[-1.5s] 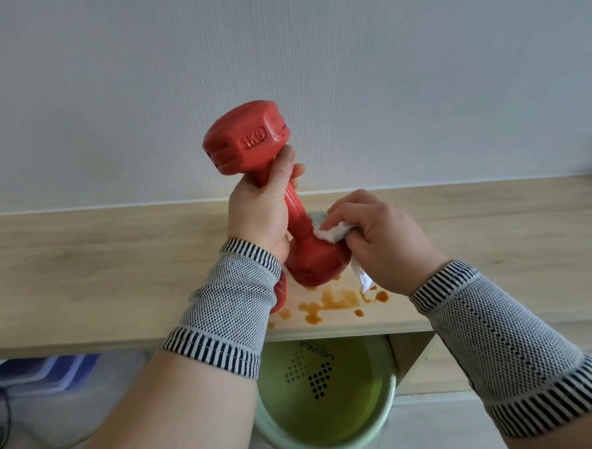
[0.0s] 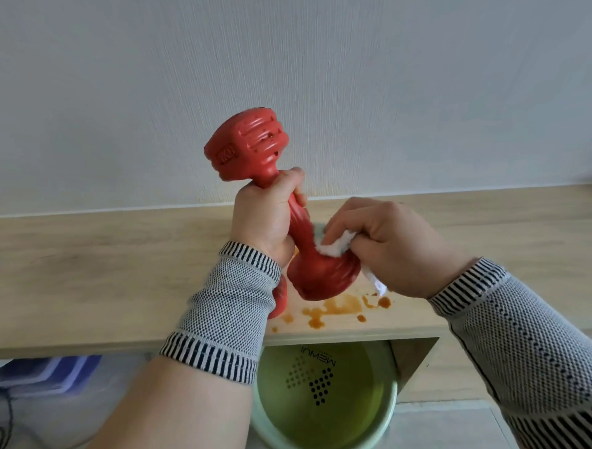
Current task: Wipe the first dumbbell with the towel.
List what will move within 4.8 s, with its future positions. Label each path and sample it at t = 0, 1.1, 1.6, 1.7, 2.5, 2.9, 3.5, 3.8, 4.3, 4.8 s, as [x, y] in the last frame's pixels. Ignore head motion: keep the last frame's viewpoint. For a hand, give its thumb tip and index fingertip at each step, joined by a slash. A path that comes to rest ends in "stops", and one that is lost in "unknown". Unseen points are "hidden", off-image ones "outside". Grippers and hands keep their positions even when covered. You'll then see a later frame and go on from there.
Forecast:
red 1 kg dumbbell: [288, 206] [281, 206] [286, 202] [289, 202] [248, 196] [250, 195] [256, 200] [256, 195] stops
white and mint green towel: [340, 243] [338, 244] [341, 238] [336, 243] [395, 228] [342, 234] [342, 232] [374, 226] [372, 224] [363, 223]
left hand: [303, 174]/[297, 191] [297, 180]/[287, 185] [298, 172]/[298, 182] [298, 169]/[301, 183] [253, 157]/[244, 171] [257, 160]/[251, 171] [260, 169]/[256, 178] [256, 162]/[248, 169] [258, 158]/[255, 163] [255, 164]/[253, 169]
right hand: [350, 236]/[321, 248] [353, 234]/[328, 250] [357, 227]/[331, 241] [352, 232]/[328, 248] [389, 197]/[373, 190] [346, 232]/[329, 221] [357, 224]/[336, 225] [378, 209]/[353, 198] [377, 206]/[352, 195] [377, 218]/[349, 204]

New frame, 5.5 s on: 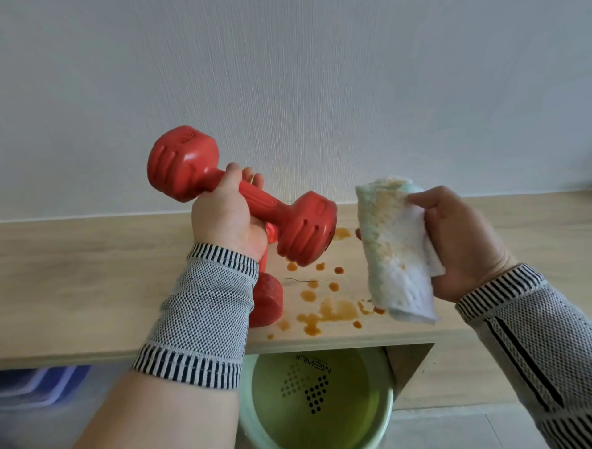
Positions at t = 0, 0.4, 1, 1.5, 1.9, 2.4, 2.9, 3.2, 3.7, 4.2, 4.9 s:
red 1 kg dumbbell: [248, 195] [261, 200] [262, 203] [256, 200] [256, 201] [248, 191] [254, 199] [252, 199] [255, 201] [255, 202] [240, 203]
white and mint green towel: [396, 250] [374, 230] [358, 237] [340, 252] [350, 238] [389, 225] [337, 249] [332, 256] [347, 245] [340, 250] [352, 253]
left hand: [244, 163]/[248, 167] [252, 164]/[256, 171] [258, 167]/[261, 178] [252, 167]/[254, 174] [250, 167]/[255, 177] [239, 156]/[244, 165] [246, 164]/[250, 172] [247, 165]/[250, 173] [251, 168]/[255, 177] [254, 167]/[256, 175] [230, 169]/[232, 175]
right hand: [407, 198]/[359, 208] [363, 207]/[354, 206] [363, 226]/[345, 217] [350, 241]/[329, 230] [355, 228]/[336, 216] [391, 202]/[388, 188] [349, 241]/[327, 226] [345, 243]/[323, 233] [353, 233]/[334, 221] [345, 236]/[320, 223] [351, 235]/[329, 224]

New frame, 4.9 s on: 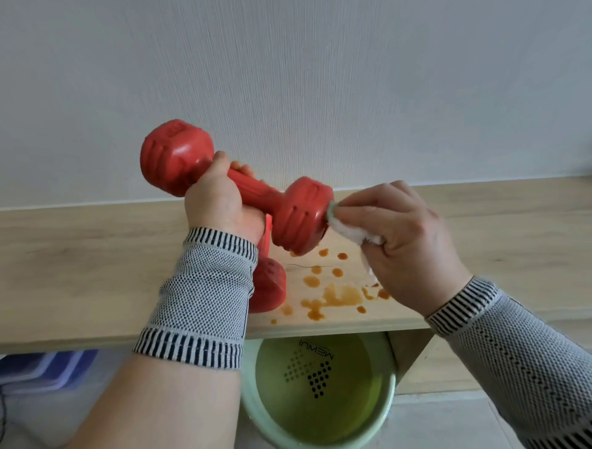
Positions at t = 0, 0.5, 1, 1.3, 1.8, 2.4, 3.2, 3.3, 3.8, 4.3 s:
red 1 kg dumbbell: [241, 186] [250, 186] [265, 180] [263, 179] [260, 184] [258, 182] [258, 189] [264, 188] [264, 189] [255, 189]
white and mint green towel: [357, 235] [359, 222] [366, 234] [362, 228] [331, 247] [340, 236] [332, 233] [350, 223] [337, 240] [342, 236]
left hand: [231, 151]/[232, 157] [240, 148]/[243, 157] [267, 149]/[262, 145] [263, 150]/[257, 149] [262, 156]/[253, 154] [262, 154]/[257, 154] [261, 162]/[255, 163] [264, 159]/[259, 161] [266, 161]/[260, 161] [255, 160]/[253, 163]
right hand: [356, 217]/[333, 206] [362, 210]/[339, 190] [364, 217]/[339, 203] [362, 214]/[339, 202] [344, 228]/[326, 229] [344, 222]/[326, 218] [343, 228]/[324, 219] [356, 217]/[338, 209] [348, 229]/[329, 225] [351, 228]/[336, 224]

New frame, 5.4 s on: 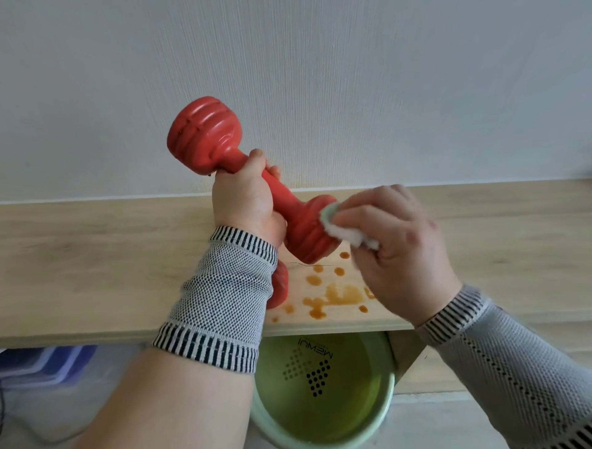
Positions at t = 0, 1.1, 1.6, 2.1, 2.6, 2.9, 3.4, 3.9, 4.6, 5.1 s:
red 1 kg dumbbell: [261, 182] [269, 180] [261, 184] [265, 185] [262, 188] [264, 185] [271, 186] [278, 179] [255, 186] [257, 184]
white and mint green towel: [345, 232] [349, 237] [326, 238] [358, 231] [348, 228] [363, 228] [363, 229] [372, 225] [339, 224] [331, 228]
left hand: [263, 153]/[262, 157] [272, 153]/[262, 150] [264, 156]/[258, 155] [267, 155]/[263, 154] [262, 158]/[260, 162] [264, 156]/[260, 158] [275, 158]/[270, 158] [283, 159]/[285, 158] [260, 160]/[258, 162] [260, 157]/[258, 159]
right hand: [355, 226]/[336, 218] [352, 230]/[333, 215] [335, 232]/[321, 227] [355, 211]/[337, 203] [353, 217]/[340, 217] [370, 208]/[349, 199] [362, 212]/[339, 201] [378, 203]/[362, 193] [362, 220]/[334, 204] [353, 221]/[327, 208]

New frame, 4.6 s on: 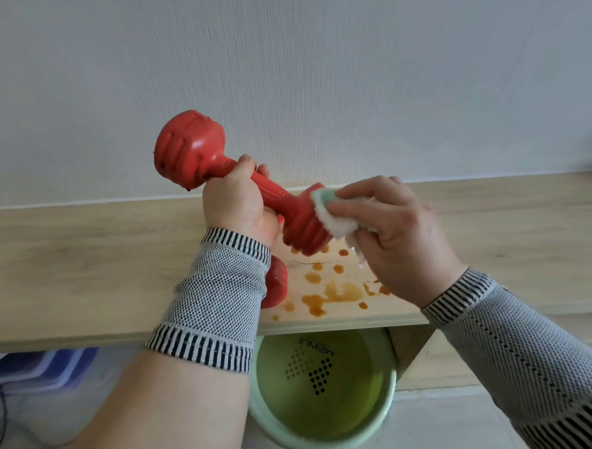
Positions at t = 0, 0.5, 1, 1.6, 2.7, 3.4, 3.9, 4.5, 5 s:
red 1 kg dumbbell: [253, 184] [254, 183] [257, 185] [255, 182] [260, 184] [257, 184] [261, 186] [271, 183] [266, 176]
white and mint green towel: [337, 220] [329, 224] [350, 213] [377, 196] [380, 202] [309, 242] [316, 232] [341, 211] [365, 222]
left hand: [256, 159]/[255, 161] [257, 156]/[254, 158] [261, 160]/[260, 162] [256, 156]/[260, 160] [259, 156]/[257, 156] [259, 159]/[255, 161] [264, 162]/[264, 165] [274, 155]/[271, 157] [269, 152]/[266, 147]
right hand: [359, 216]/[331, 200] [351, 217]/[325, 204] [369, 211]/[345, 195] [393, 188]/[367, 164] [396, 184]/[366, 166] [331, 230]/[304, 234] [340, 218]/[310, 216] [363, 206]/[327, 192] [379, 205]/[349, 184]

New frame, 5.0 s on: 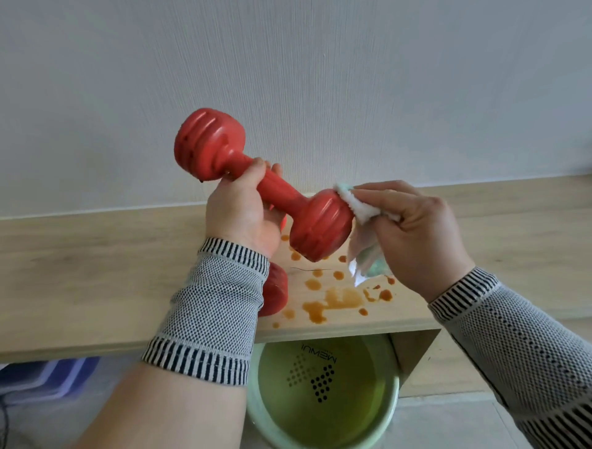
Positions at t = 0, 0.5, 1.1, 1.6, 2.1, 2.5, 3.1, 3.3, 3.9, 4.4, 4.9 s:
red 1 kg dumbbell: [265, 184] [256, 189] [265, 190] [268, 189] [257, 195] [254, 198] [257, 200] [247, 198] [249, 202] [245, 201] [237, 194]
white and mint green towel: [364, 230] [323, 239] [358, 231] [363, 231] [354, 227] [344, 225] [336, 218] [334, 244] [316, 207] [335, 218] [331, 220]
left hand: [267, 161]/[265, 156] [262, 162]/[255, 163] [270, 163]/[265, 162] [271, 162]/[267, 161] [258, 166]/[255, 167] [256, 172]/[252, 171] [257, 174]/[262, 177] [244, 175]/[247, 175] [247, 178]/[249, 181] [241, 179]/[239, 182] [234, 171]/[235, 183]
right hand: [377, 212]/[347, 192] [344, 227]/[324, 233] [371, 213]/[344, 206] [373, 214]/[345, 204] [371, 214]/[344, 205] [360, 220]/[335, 204] [337, 231]/[315, 228] [350, 236]/[329, 237] [340, 218]/[317, 195] [358, 213]/[332, 196] [354, 210]/[327, 194]

